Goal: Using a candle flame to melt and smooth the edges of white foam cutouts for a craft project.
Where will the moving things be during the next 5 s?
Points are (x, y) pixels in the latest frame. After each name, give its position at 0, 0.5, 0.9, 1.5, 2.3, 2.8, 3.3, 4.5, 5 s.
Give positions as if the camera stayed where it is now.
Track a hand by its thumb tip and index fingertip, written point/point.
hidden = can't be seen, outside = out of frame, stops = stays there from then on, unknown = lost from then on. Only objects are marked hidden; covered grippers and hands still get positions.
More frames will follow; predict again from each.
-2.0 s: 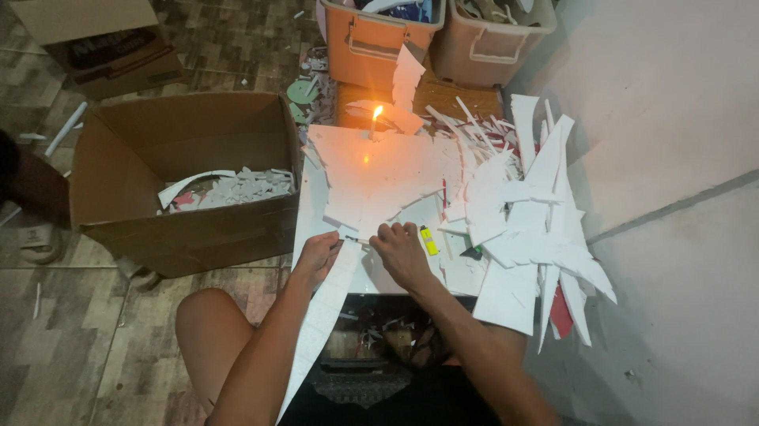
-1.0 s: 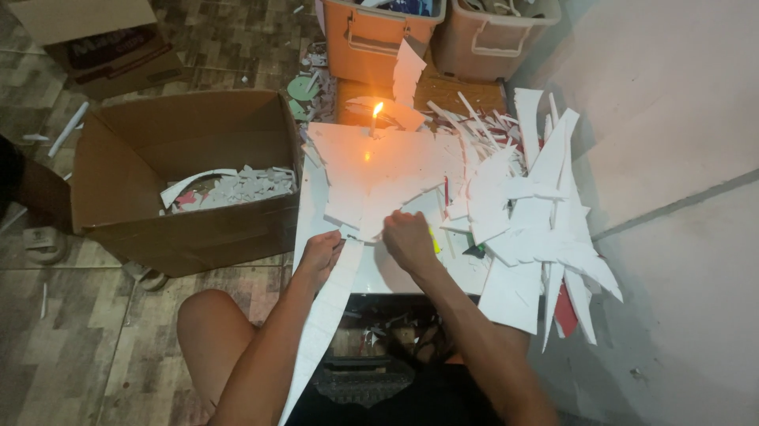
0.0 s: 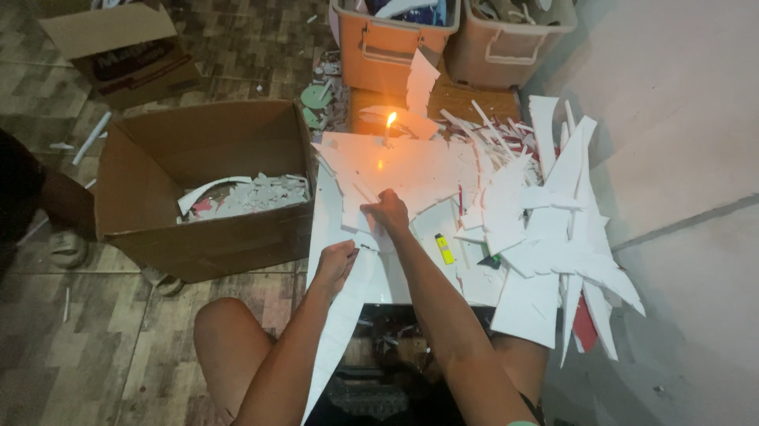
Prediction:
thin translucent glue stick: (366, 194) (384, 187) (392, 200) (381, 200) (392, 230) (394, 229) (398, 230) (411, 224) (410, 225)
left hand: (354, 242)/(357, 242) (356, 241)/(358, 243) (350, 241)/(360, 244) (367, 239)/(364, 245) (368, 235)/(362, 245) (365, 234)/(364, 245) (373, 241)/(365, 247) stops
right hand: (362, 207)/(381, 197) (373, 202)/(382, 212) (381, 218)/(389, 227) (375, 216)/(382, 224) (377, 246)/(390, 250) (377, 247)/(390, 250) (381, 242)/(390, 247) (377, 237)/(401, 236) (380, 241)/(400, 238)

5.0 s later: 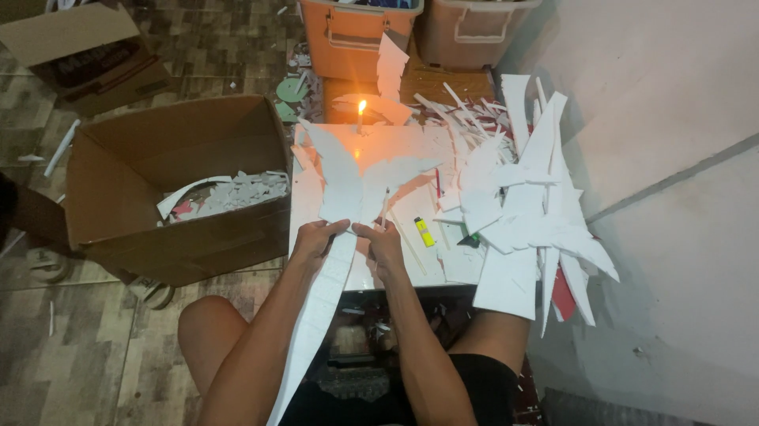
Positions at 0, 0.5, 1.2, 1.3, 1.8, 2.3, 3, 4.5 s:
long curved white foam strip: (318, 311) (317, 311) (312, 306) (312, 306) (308, 306) (314, 307) hidden (236, 316)
wing-shaped white foam cutout: (361, 182) (359, 181) (353, 174) (350, 172) (353, 172) (367, 175) (388, 183) (387, 215)
thin translucent glue stick: (385, 208) (385, 208) (383, 211) (371, 229) (398, 217) (400, 213) (401, 210) (414, 129)
left hand: (352, 225)/(336, 226) (348, 225)/(329, 224) (348, 217)/(320, 218) (347, 216)/(319, 218) (340, 215)/(322, 217) (349, 218)/(339, 220) (372, 251)/(368, 219) (350, 236)/(346, 235)
right hand: (355, 226)/(377, 223) (359, 224)/(376, 221) (391, 219)/(375, 226) (383, 226)/(372, 229) (388, 226)/(381, 232) (370, 217)/(381, 220) (382, 215)/(388, 219) (414, 139)/(418, 138)

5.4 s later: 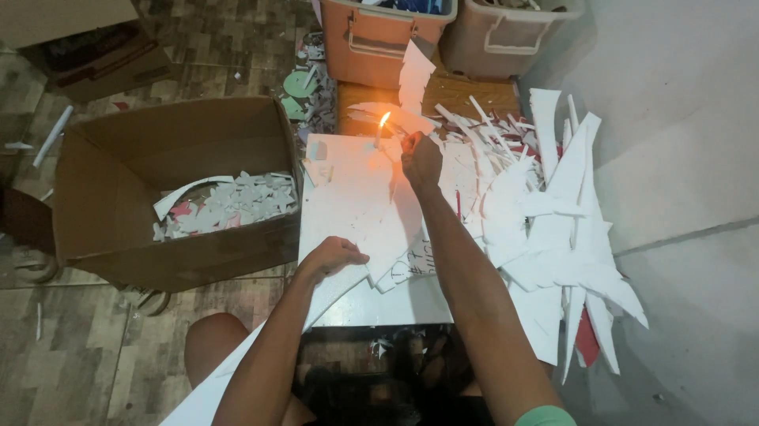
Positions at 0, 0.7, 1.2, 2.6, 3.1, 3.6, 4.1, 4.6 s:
long curved white foam strip: (254, 340) (248, 344) (250, 343) (240, 362) stops
thin translucent glue stick: (402, 133) (399, 133) (399, 133) (369, 261) (365, 261) (370, 269) (366, 262) (366, 262)
left hand: (364, 261)/(358, 256) (351, 269)/(351, 257) stops
right hand: (405, 139)/(407, 148) (406, 139)/(407, 147) (402, 142)/(406, 145) (377, 251)/(382, 251) (371, 254)/(374, 253) (381, 271)/(377, 268) (375, 259)/(375, 257) (375, 261)/(374, 258)

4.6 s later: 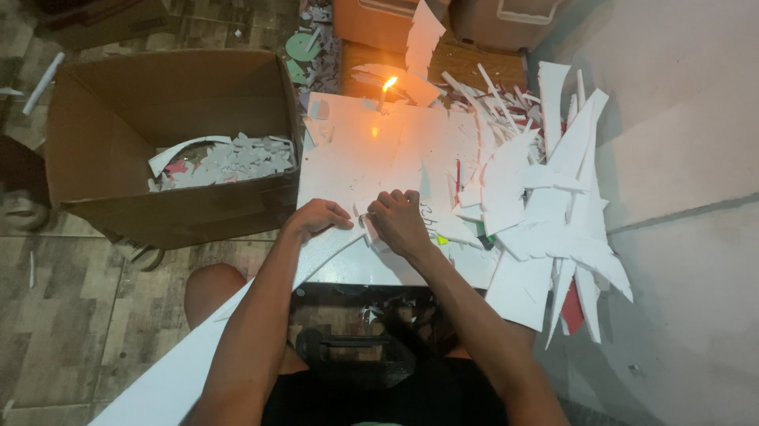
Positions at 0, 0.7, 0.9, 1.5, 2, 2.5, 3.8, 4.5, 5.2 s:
thin translucent glue stick: (365, 217) (368, 229) (364, 219) (368, 231) (371, 233) (384, 203) (418, 197) (407, 236) (404, 242)
left hand: (349, 227)/(348, 218) (347, 227)/(347, 218) (348, 226)/(348, 217) (348, 226)/(348, 217) (347, 225)/(347, 216) (347, 225)/(347, 215) (357, 221)/(347, 215) (328, 193)/(332, 200) (398, 251)/(401, 248)
right hand: (375, 216)/(373, 212) (378, 228)/(376, 225) (372, 217)/(372, 213) (376, 230)/(377, 228) (380, 228)/(385, 231) (373, 226)/(388, 219) (408, 215)/(402, 210) (393, 247)/(386, 245) (405, 238)/(402, 254)

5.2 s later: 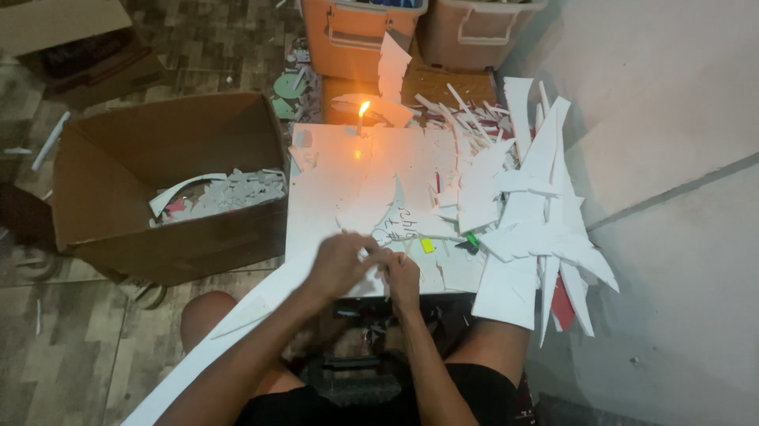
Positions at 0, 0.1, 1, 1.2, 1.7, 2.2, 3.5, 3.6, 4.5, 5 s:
thin translucent glue stick: (385, 256) (383, 259) (356, 219) (357, 218) (366, 210) (356, 238) (372, 213) (372, 213) (424, 231) (362, 237)
left hand: (375, 262)/(377, 258) (372, 271)/(370, 269) (328, 256)/(323, 231) (328, 255)/(322, 233) (329, 255)/(324, 231) (334, 254)/(327, 230) (332, 251)/(326, 227) (333, 252)/(326, 228) (314, 219)/(308, 220) (331, 238)/(324, 230)
right hand: (386, 251)/(385, 267) (382, 258)/(382, 259) (368, 231)/(366, 237) (368, 230)/(367, 238) (374, 229)/(366, 227) (362, 230)/(372, 242) (376, 216)/(374, 208) (378, 219)/(376, 213) (410, 242)/(402, 242) (370, 240)/(361, 221)

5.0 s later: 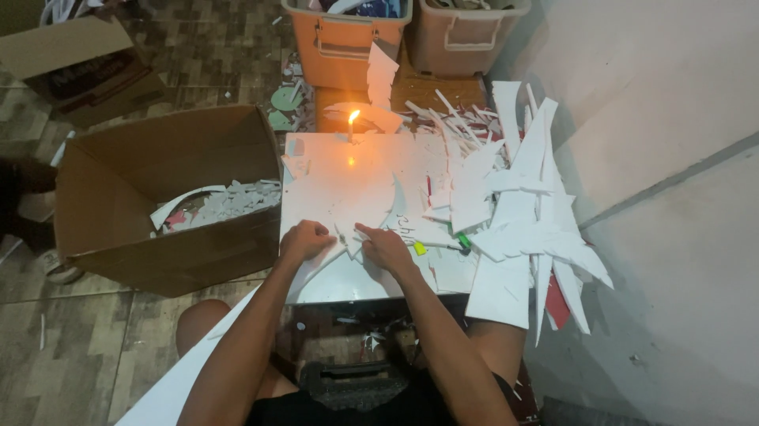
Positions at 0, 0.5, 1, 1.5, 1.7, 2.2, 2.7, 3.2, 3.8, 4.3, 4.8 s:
thin translucent glue stick: (362, 239) (363, 237) (363, 238) (363, 232) (361, 231) (359, 230) (385, 228) (405, 229) (406, 224) (365, 223) (358, 236)
left hand: (330, 241)/(323, 234) (335, 256)/(329, 237) (338, 244)/(325, 229) (306, 196)/(303, 195) (293, 203)/(292, 208) (302, 213)/(308, 231) (298, 208)/(299, 239) (327, 233)/(326, 234) (336, 221)/(336, 214) (365, 214)/(368, 214) (180, 38)/outside
right hand: (369, 242)/(360, 224) (368, 242)/(359, 224) (367, 242)/(360, 227) (366, 240)/(361, 228) (364, 239)/(360, 228) (362, 239)/(357, 228) (388, 217)/(382, 212) (387, 238)/(387, 232) (393, 220)/(394, 244) (373, 202)/(375, 241) (356, 225)/(348, 223)

